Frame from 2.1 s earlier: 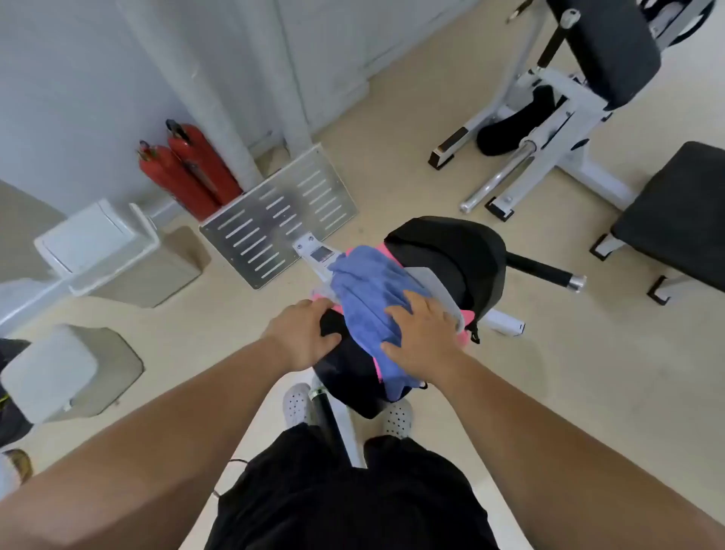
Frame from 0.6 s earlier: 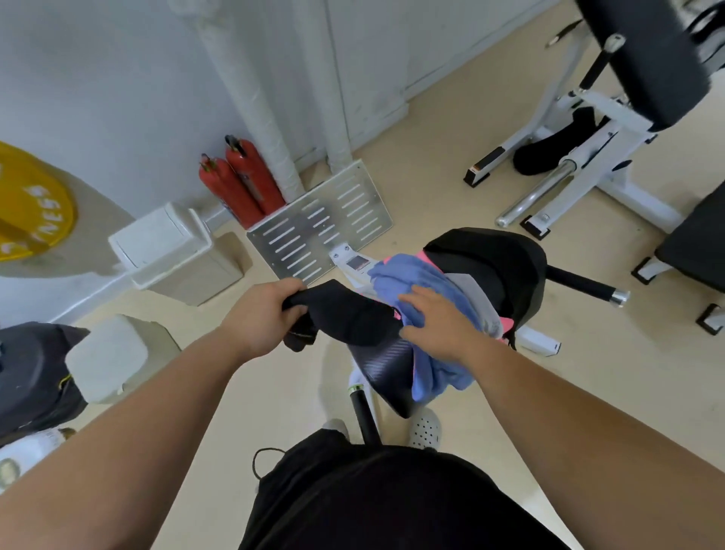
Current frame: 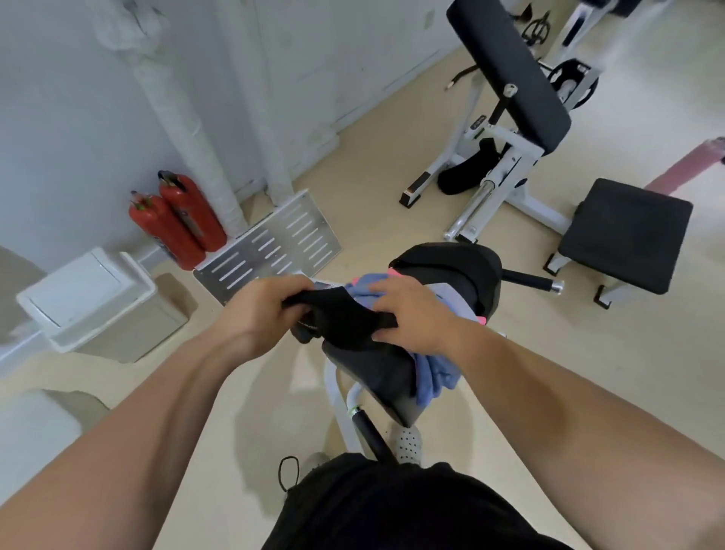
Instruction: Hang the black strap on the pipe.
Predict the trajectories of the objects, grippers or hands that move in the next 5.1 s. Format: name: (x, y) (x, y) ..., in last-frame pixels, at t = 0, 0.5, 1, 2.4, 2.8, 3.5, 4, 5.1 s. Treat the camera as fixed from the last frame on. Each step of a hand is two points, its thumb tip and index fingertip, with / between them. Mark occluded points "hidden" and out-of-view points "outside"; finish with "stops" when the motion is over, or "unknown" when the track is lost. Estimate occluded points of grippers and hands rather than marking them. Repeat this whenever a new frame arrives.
black strap with loop: (340, 318) (423, 314) (433, 279) (307, 285) (149, 420) outside outside outside
black strap with loop: (462, 264) (462, 264) (456, 267) (374, 279) (218, 377) (108, 389) (87, 260) outside
left hand: (300, 306)/(314, 307) (423, 313)/(433, 298) (420, 273)/(424, 275) (283, 259)/(290, 262) (148, 345)/(163, 321) outside outside outside
right hand: (370, 338)/(361, 319) (423, 307)/(415, 303) (482, 270)/(489, 257) (379, 254)/(375, 258) (179, 336)/(177, 356) outside/(39, 322) outside outside

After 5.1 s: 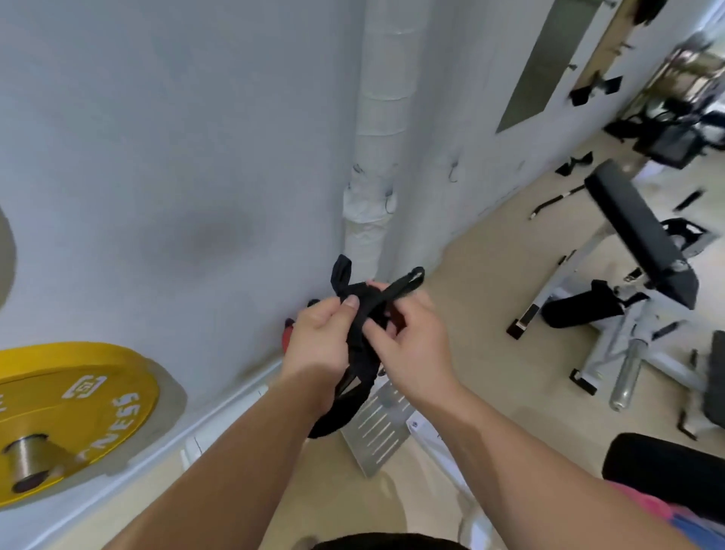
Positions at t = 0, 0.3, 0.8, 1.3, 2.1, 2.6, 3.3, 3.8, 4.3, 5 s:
black strap with loop: (349, 363) (367, 303) (394, 265) (417, 282) (419, 236) (425, 251) (455, 235) (417, 251) (412, 253) (446, 228)
black strap with loop: (366, 346) (389, 337) (424, 301) (427, 290) (426, 233) (429, 253) (461, 239) (421, 252) (417, 253) (450, 227)
left hand: (354, 305)/(377, 314) (374, 271)/(394, 285) (431, 217)/(431, 238) (444, 205)/(454, 225) (432, 173)/(444, 184) (450, 159)/(462, 169) (476, 170)/(499, 167) (433, 168)/(444, 170) (428, 177)/(434, 183) (470, 164)/(473, 170)
right hand: (364, 320)/(363, 289) (408, 283)/(413, 289) (466, 231)/(460, 232) (466, 208)/(467, 210) (443, 189)/(448, 173) (455, 167)/(457, 169) (471, 174)/(482, 141) (436, 159)/(425, 152) (430, 160)/(427, 156) (470, 161)/(476, 163)

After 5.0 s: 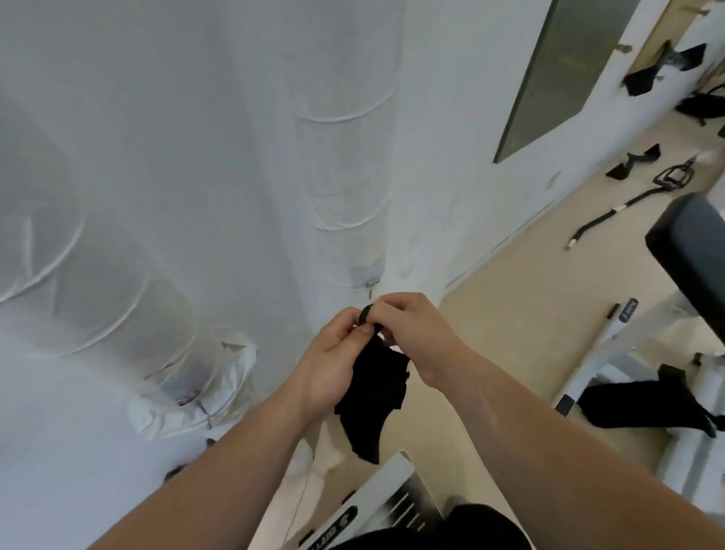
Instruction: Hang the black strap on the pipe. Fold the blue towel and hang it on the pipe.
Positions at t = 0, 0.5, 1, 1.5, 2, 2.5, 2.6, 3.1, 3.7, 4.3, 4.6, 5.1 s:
black strap with loop: (369, 386) (382, 369) (366, 360) (376, 359) stops
black strap with loop: (377, 383) (387, 369) (368, 357) (379, 360) stops
left hand: (368, 323)/(378, 335) (377, 322)/(386, 324) (370, 311)/(376, 317) (341, 330)/(346, 326) (258, 444)/(271, 430) outside outside outside outside unknown
right hand: (367, 319)/(375, 330) (390, 312)/(391, 323) (378, 304)/(377, 309) (403, 316)/(396, 310) (337, 482)/(347, 468) outside outside outside unknown

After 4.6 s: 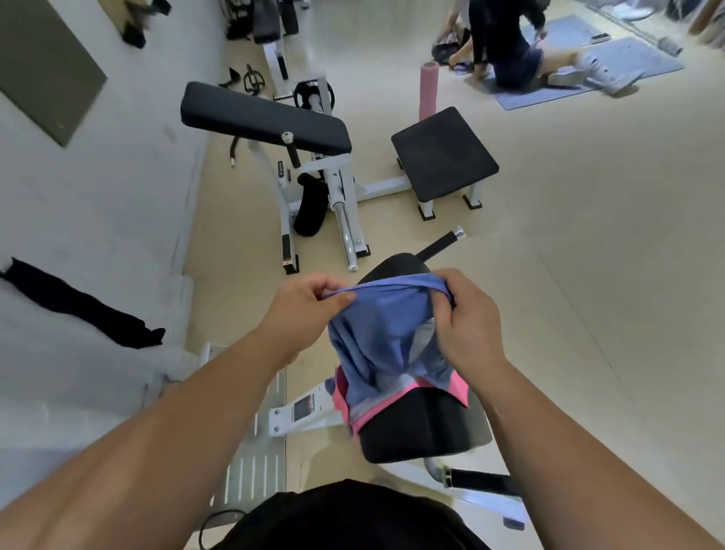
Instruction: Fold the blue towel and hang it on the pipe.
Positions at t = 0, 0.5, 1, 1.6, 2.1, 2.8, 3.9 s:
blue towel: (383, 335) (262, 352) (113, 485) outside outside outside outside
left hand: (350, 295)/(351, 299) (179, 349)/(181, 355) outside outside outside outside outside
right hand: (437, 287)/(421, 282) (279, 288)/(279, 297) (203, 384)/(204, 397) outside outside outside outside

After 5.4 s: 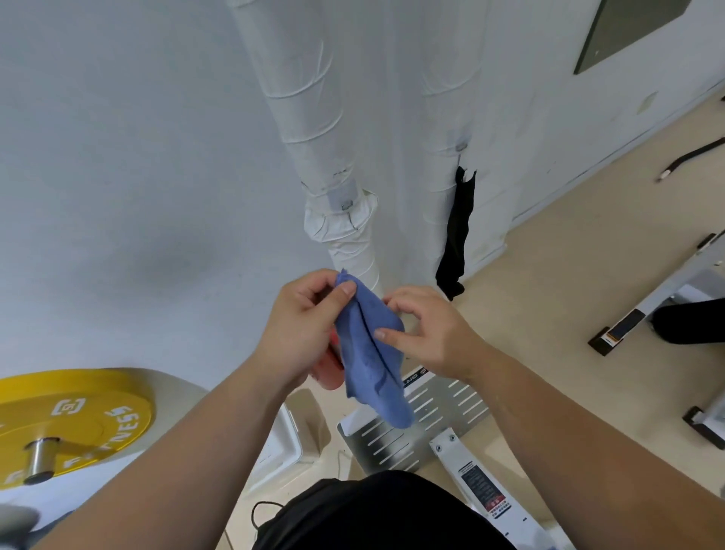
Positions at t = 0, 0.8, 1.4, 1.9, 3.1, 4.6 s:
blue towel: (369, 349) (338, 352) (377, 315) (355, 310) (384, 379) (408, 320)
left hand: (347, 281)/(355, 296) (241, 274)/(251, 287) (260, 268)/(276, 276) (254, 264)/(266, 271) (374, 303)/(381, 320) (341, 279)/(348, 248)
right hand: (377, 328)/(386, 324) (412, 355)/(441, 339) (498, 267)/(511, 257) (472, 256)/(468, 235) (407, 310)/(383, 309) (449, 262)/(461, 237)

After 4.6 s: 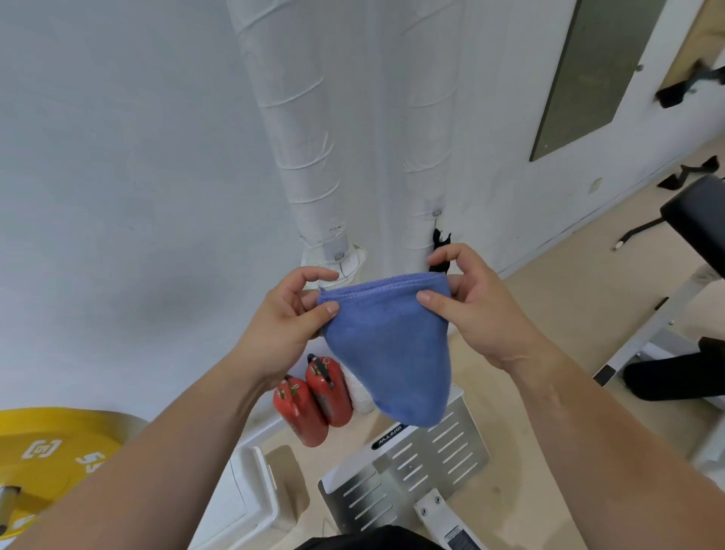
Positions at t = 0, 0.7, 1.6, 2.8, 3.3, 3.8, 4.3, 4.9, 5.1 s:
blue towel: (389, 340) (400, 387) (367, 353) (389, 388) (400, 366) (377, 340) (345, 331) (307, 302) (320, 297)
left hand: (335, 308)/(342, 282) (378, 343)/(423, 339) (291, 328)/(318, 297) (370, 371)/(400, 355) (371, 366)/(352, 316) (359, 343)/(355, 306) (324, 349)/(323, 308) (292, 315)/(297, 278) (305, 308)/(308, 281)
right hand: (420, 294)/(429, 275) (434, 309)/(436, 281) (450, 386)/(435, 373) (397, 364)/(409, 295) (427, 325)/(429, 288) (400, 338)/(387, 315) (360, 348)/(353, 304) (320, 303)/(329, 284) (341, 291)/(340, 280)

